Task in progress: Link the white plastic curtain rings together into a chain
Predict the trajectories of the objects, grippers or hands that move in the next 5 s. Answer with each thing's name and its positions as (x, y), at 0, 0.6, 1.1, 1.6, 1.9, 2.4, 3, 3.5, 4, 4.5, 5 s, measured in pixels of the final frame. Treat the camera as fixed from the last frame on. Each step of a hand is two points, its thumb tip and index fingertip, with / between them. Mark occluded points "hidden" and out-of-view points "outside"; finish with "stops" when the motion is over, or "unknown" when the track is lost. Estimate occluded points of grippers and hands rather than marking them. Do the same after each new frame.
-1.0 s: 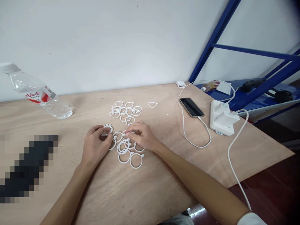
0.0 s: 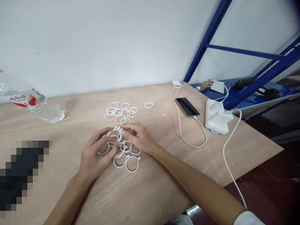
white plastic curtain ring: (116, 134) (121, 134) (122, 133) (121, 130) (124, 132) (121, 131) (121, 138) (120, 138) hidden hidden hidden
white plastic curtain ring: (113, 136) (119, 136) (121, 138) (111, 137) (122, 138) hidden hidden hidden (113, 143) (111, 142) (114, 141)
left hand: (116, 142)/(117, 142) (120, 143)/(121, 142) (116, 139)/(118, 138) (107, 133)/(105, 130) (117, 138)/(116, 136) (115, 138)/(115, 133) (123, 143)/(118, 133) (120, 141)/(117, 134) (106, 134)/(112, 133) (114, 136)/(114, 132) (115, 138)/(117, 141)
right hand: (122, 132)/(118, 127) (123, 130)/(121, 128) (125, 128)/(124, 126) (127, 125)/(126, 124) (128, 124)/(127, 123) (127, 126)/(127, 123) (124, 130)/(121, 129) (125, 130)/(124, 132) (117, 144)/(115, 138) (117, 140)/(118, 138) (117, 140)/(119, 142)

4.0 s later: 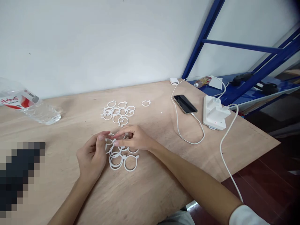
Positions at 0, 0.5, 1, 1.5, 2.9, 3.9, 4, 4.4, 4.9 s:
white plastic curtain ring: hidden hidden (122, 121) (122, 121) (125, 124) (124, 122) (127, 121) (125, 124) (124, 128)
left hand: (102, 134)/(108, 133) (110, 136)/(111, 131) (111, 138)/(114, 140) (112, 137)/(113, 134) (119, 125)/(130, 121) (119, 126)/(121, 116) (126, 128)/(124, 115) (127, 127)/(128, 121) (128, 129)/(129, 129)
right hand: (113, 144)/(112, 138) (114, 139)/(115, 138) (113, 140)/(116, 141) (125, 126)/(121, 127) (128, 130)/(124, 131) (127, 122)/(125, 119) (127, 121)/(126, 118) (128, 119)/(126, 117) (129, 120)/(128, 123)

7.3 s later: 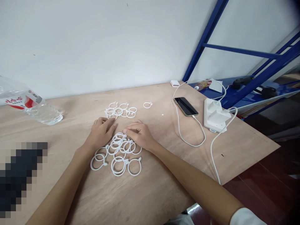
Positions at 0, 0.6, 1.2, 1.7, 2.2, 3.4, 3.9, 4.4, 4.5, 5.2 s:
white plastic curtain ring: hidden (122, 123) (128, 127) (128, 128) (119, 132) hidden hidden hidden hidden hidden
white plastic curtain ring: hidden hidden hidden hidden (111, 113) (128, 119) (125, 120) (128, 127) (128, 127) (119, 129)
left hand: (116, 124)/(115, 119) (122, 128)/(123, 129) (132, 131)/(128, 132) (131, 133)/(126, 132) (116, 122)/(115, 115) (132, 122)/(130, 116) (130, 123)/(126, 117) (131, 129)/(131, 131) (131, 130)/(131, 132) (118, 121)/(118, 114)
right hand: (124, 130)/(122, 134) (131, 121)/(128, 119) (132, 120)/(129, 121) (132, 121)/(132, 127) (124, 134)/(123, 137) (128, 125)/(123, 127) (131, 123)/(127, 119) (132, 120)/(129, 122) (132, 121)/(129, 123) (125, 134)/(122, 136)

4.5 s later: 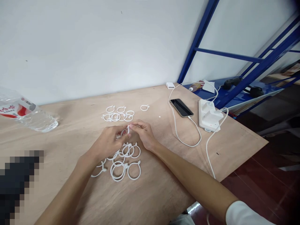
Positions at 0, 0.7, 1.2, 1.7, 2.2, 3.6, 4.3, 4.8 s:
white plastic curtain ring: (126, 131) (118, 133) hidden hidden hidden hidden hidden hidden
white plastic curtain ring: hidden (115, 117) (116, 125) (119, 124) (131, 125) (127, 130) (116, 133) hidden
left hand: (129, 134)/(129, 136) (115, 125)/(115, 118) (116, 127)/(118, 127) (121, 122)/(121, 128) (128, 126)/(128, 127) (131, 130)/(131, 126) (112, 127)/(114, 127) (113, 127)/(116, 126)
right hand: (130, 125)/(128, 127) (123, 138)/(121, 140) (124, 135)/(121, 136) (125, 131)/(125, 119) (129, 125)/(128, 131) (130, 124)/(129, 127) (126, 131)/(122, 132) (118, 139)/(113, 130)

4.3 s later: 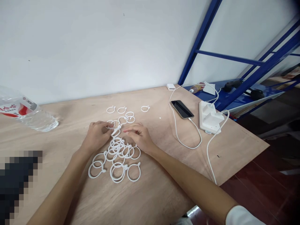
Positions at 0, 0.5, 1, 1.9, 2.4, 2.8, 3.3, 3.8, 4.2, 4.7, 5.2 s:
white plastic curtain ring: hidden hidden (116, 122) (112, 125) (110, 124) (120, 128) (122, 123) (119, 124) (124, 130) (121, 133) hidden
white plastic curtain ring: (130, 119) (130, 119) (130, 119) (124, 117) (127, 120) (137, 115) stops
left hand: (113, 128)/(114, 128) (113, 127)/(116, 126) (111, 123)/(113, 121) (110, 126)/(112, 126) (105, 123)/(108, 123) (115, 126)/(119, 125) (127, 127)/(125, 118) (121, 125)/(123, 127) (128, 131)/(130, 125) (108, 120)/(112, 123) (110, 124)/(109, 131)
right hand: (126, 132)/(122, 133) (118, 140)/(113, 130) (125, 131)/(122, 124) (120, 132)/(118, 126) (121, 131)/(122, 125) (122, 133)/(124, 120) (123, 129)/(126, 128) (128, 125)/(127, 126) (129, 125)/(127, 126) (127, 129)/(125, 130) (120, 136)/(114, 134)

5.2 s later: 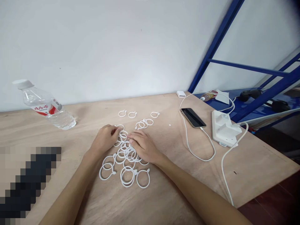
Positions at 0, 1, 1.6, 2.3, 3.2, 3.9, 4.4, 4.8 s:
white plastic curtain ring: (120, 129) (117, 125) (135, 134) (132, 135) hidden hidden hidden hidden
white plastic curtain ring: (140, 126) (140, 126) (140, 126) (140, 126) (136, 130) (134, 134) (135, 130) (135, 133)
left hand: (122, 127)/(120, 134) (125, 126)/(118, 125) (139, 140)/(137, 128) (138, 134)/(138, 130) (132, 135)/(136, 133) (130, 138)/(134, 139) (136, 132)/(135, 131) (141, 134)/(138, 130)
right hand: (131, 140)/(125, 138) (136, 133)/(133, 132) (141, 129)/(137, 130) (136, 136)/(133, 138) (143, 137)/(135, 131) (141, 137)/(138, 126) (137, 132)/(136, 129) (141, 128)/(138, 129)

